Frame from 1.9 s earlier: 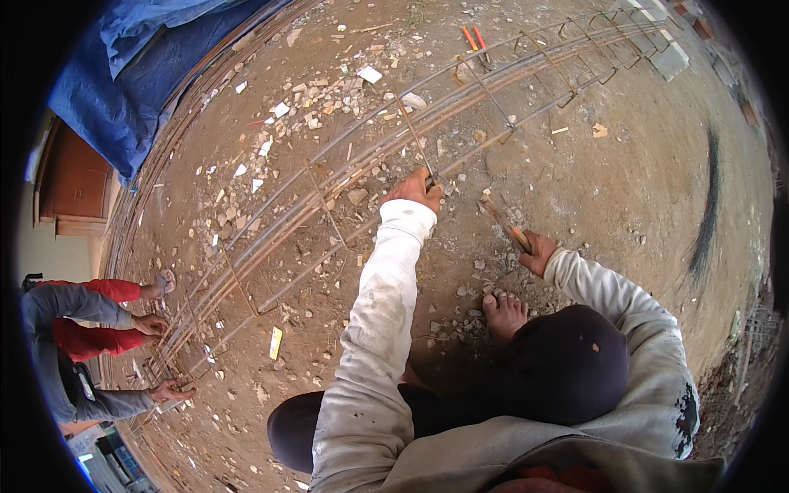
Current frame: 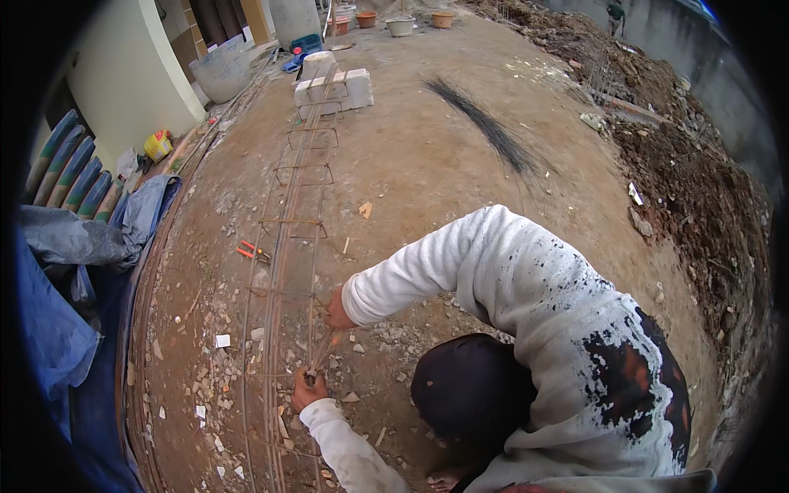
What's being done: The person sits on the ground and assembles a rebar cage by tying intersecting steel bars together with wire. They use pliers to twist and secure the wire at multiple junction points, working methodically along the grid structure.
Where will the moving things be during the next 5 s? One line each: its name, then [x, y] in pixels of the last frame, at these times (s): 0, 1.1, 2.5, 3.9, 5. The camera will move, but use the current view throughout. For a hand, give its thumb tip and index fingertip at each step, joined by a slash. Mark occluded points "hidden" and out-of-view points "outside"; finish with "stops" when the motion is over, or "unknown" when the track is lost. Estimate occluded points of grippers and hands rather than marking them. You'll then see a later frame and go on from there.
long-handled steel pincers: [325, 354] [345, 347] [351, 341] [382, 340] [363, 341]
left hand: [319, 376]/[304, 369] [324, 370]/[312, 362] [325, 363]/[313, 348] [320, 374]/[314, 374] [332, 346]/[324, 347]
right hand: [341, 334]/[339, 317] [390, 329]/[358, 320] [391, 319]/[348, 317] [405, 333]/[419, 325] [432, 194]/[432, 196]

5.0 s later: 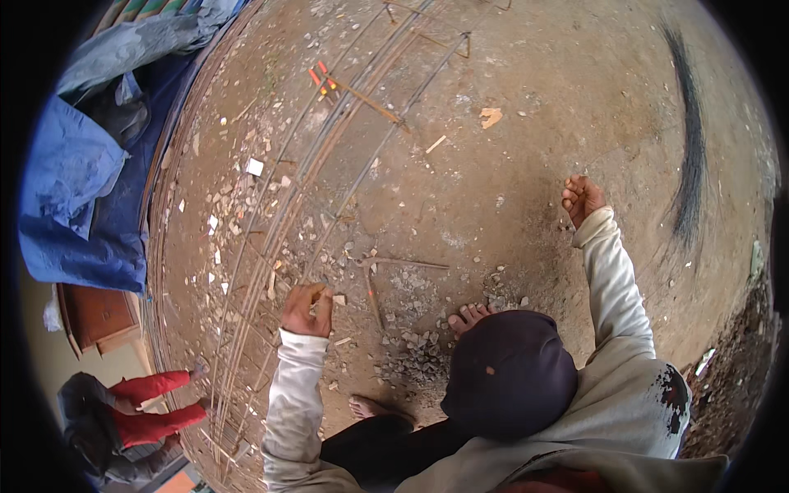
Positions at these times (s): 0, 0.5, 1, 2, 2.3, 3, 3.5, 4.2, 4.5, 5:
short piece of tie wire: [579, 176] [367, 341] [303, 292] [289, 322] [285, 323] [284, 326] [290, 326] [278, 343] [286, 332] hidden
left hand: [327, 294]/[321, 286] [358, 347]/[365, 339] [290, 338]/[282, 323] [289, 328]/[279, 314] [272, 316]/[279, 312] [280, 323]/[288, 320] [281, 315]/[284, 313] [282, 350]/[274, 335] [289, 339]/[285, 340] [276, 345]/[265, 339]
right hand: [574, 177]/[573, 178] [368, 354]/[369, 336] [307, 302]/[312, 298] [292, 330]/[289, 319] [286, 336]/[284, 322] [281, 330]/[288, 326] [287, 331]/[296, 328] [282, 345]/[287, 340] [284, 326]/[288, 321] [408, 261]/[411, 234]

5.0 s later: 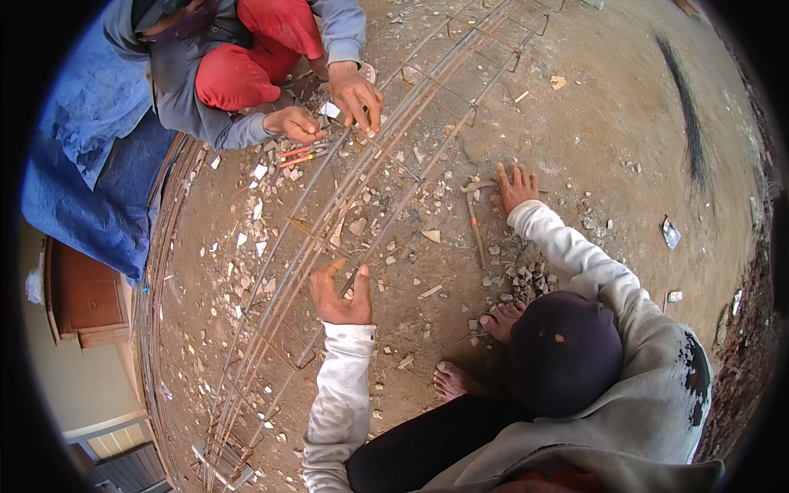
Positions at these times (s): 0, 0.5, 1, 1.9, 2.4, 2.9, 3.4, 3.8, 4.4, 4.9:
long-handled steel pincers: [475, 207] [485, 207] [495, 178] [472, 137] [478, 134] [512, 166] [531, 90] [517, 80] [515, 79] [519, 73]
left hand: [364, 270]/[346, 263] [487, 181]/[477, 184] [423, 191]/[394, 175] [418, 194]/[407, 178] stops
right hand: [497, 195]/[502, 164] [494, 236]/[493, 204] [512, 216]/[520, 204] [484, 161]/[501, 141] [488, 162]/[506, 144] [526, 191]/[536, 174] [535, 110]/[542, 123] [521, 102]/[539, 98] [525, 98]/[540, 90] [527, 97]/[540, 87]

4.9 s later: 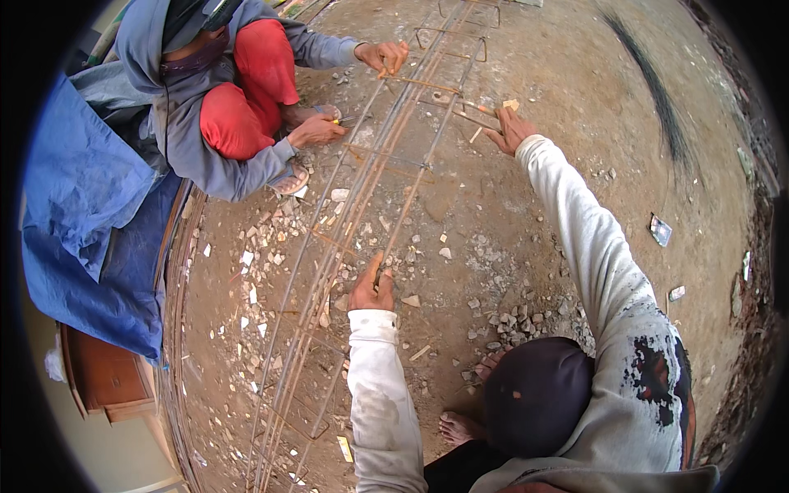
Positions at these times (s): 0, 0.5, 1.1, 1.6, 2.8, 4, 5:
long-handled steel pincers: [472, 112] [480, 145] [476, 118] [396, 131] [433, 296] [434, 316] [409, 329]
left hand: [387, 274]/[377, 255] [389, 276]/[377, 255] [388, 269]/[372, 250] [389, 271]/[373, 252] [363, 357]/[357, 377] [373, 356]/[370, 335] [296, 249]/[277, 242]
right hand: [485, 137]/[497, 121] [496, 161]/[508, 149] [489, 140]/[492, 158] [419, 148]/[414, 125] [459, 314]/[458, 300] [449, 335]/[453, 334] [409, 321]/[393, 324]

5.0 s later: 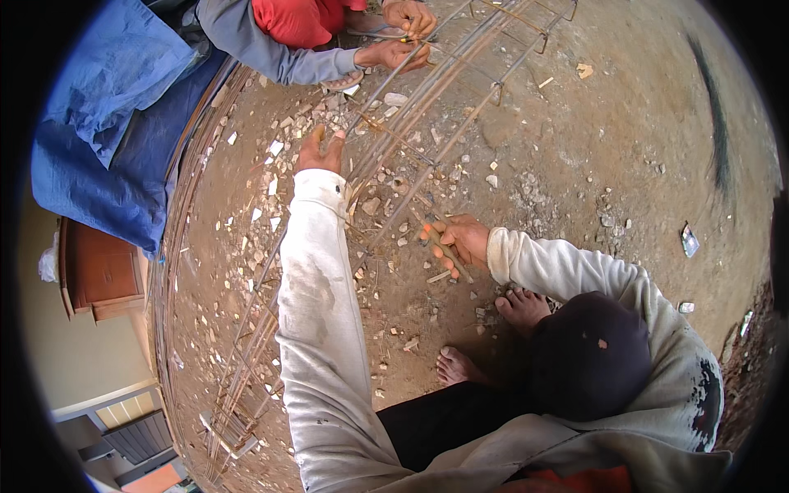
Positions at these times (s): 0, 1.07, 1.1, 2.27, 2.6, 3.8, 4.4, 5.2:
long-handled steel pincers: [441, 244] [448, 231] [452, 221] [453, 184] [453, 186] [453, 178] [451, 206] [511, 132]
left hand: [340, 135]/[319, 127] [375, 120]/[359, 112] [375, 119]/[360, 111] [383, 121]/[360, 108] [384, 119]/[360, 109] stops
right hand: [446, 235]/[425, 235] [453, 221]/[427, 221] [453, 220]/[427, 220] [449, 201]/[455, 179] [450, 200]/[456, 180] [456, 199]/[459, 180] [478, 221]/[476, 199] [516, 131]/[494, 134]

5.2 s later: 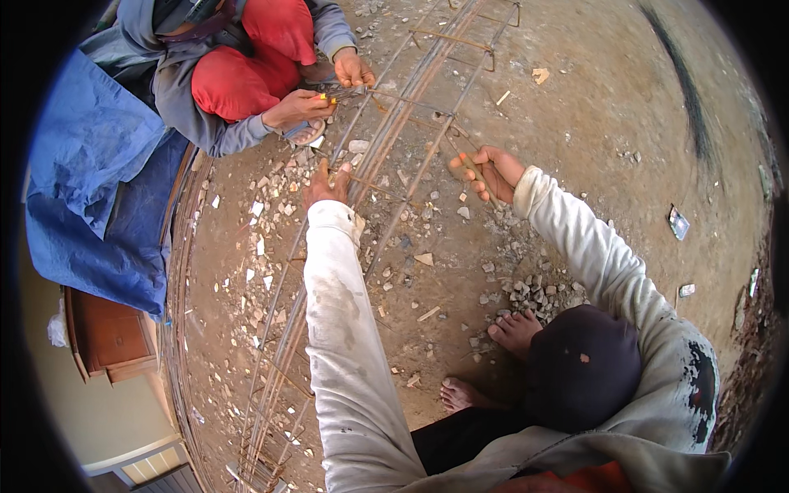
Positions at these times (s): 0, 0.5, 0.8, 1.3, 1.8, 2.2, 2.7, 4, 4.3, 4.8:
long-handled steel pincers: [470, 163] [506, 164] [497, 211] [428, 278] [381, 349] [379, 343] [382, 342] [435, 278] [419, 276] [414, 277]
left hand: [347, 168]/[322, 161] [366, 210]/[334, 186] [382, 311]/[371, 314] [367, 306]/[374, 299] [289, 263]/[278, 255] [303, 246]/[294, 230] [306, 248]/[297, 232] [386, 293]/[393, 282] [402, 295]/[391, 279] [405, 296]/[395, 280]
right hand: [474, 160]/[454, 168] [514, 186]/[500, 174] [506, 234]/[497, 230] [454, 297]/[453, 289] [384, 352]/[383, 355] [383, 343]/[380, 347] [384, 344]/[380, 343] [466, 290]/[464, 287] [457, 282]/[440, 271] [456, 278]/[440, 262]

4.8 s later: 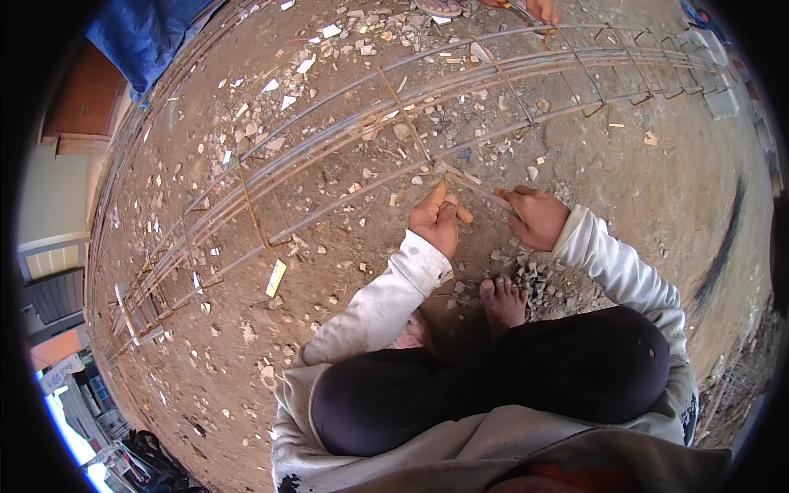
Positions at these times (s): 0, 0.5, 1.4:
long-handled steel pincers: [476, 189] [473, 197] [491, 217]
left hand: [452, 199]/[447, 179] [452, 200]/[450, 185] [282, 246]/[274, 220]
right hand: [512, 219]/[504, 195] [478, 234]/[490, 227] [451, 244]/[439, 238]

